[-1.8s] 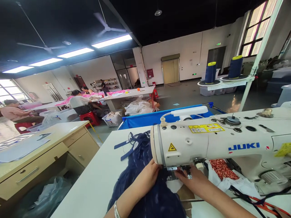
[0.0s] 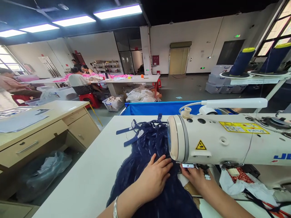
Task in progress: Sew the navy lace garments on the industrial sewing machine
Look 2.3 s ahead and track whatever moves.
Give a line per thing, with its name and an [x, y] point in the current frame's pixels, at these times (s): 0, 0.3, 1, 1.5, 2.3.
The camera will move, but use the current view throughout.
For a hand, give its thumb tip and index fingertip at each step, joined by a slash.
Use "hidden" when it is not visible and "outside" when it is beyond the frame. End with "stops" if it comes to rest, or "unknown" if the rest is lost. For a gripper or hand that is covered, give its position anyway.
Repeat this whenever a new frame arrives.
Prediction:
left hand: [169, 175]/[175, 165] [163, 173]/[175, 164] [163, 172]/[175, 164] stops

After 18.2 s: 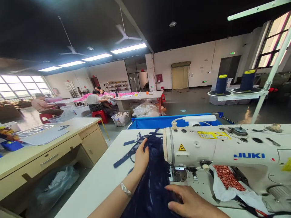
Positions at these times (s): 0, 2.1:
navy lace garments bundle: [154, 179] [151, 172]
left hand: [148, 147]/[148, 137] [171, 179]/[175, 173]
right hand: [172, 208]/[164, 190] [185, 175]/[180, 172]

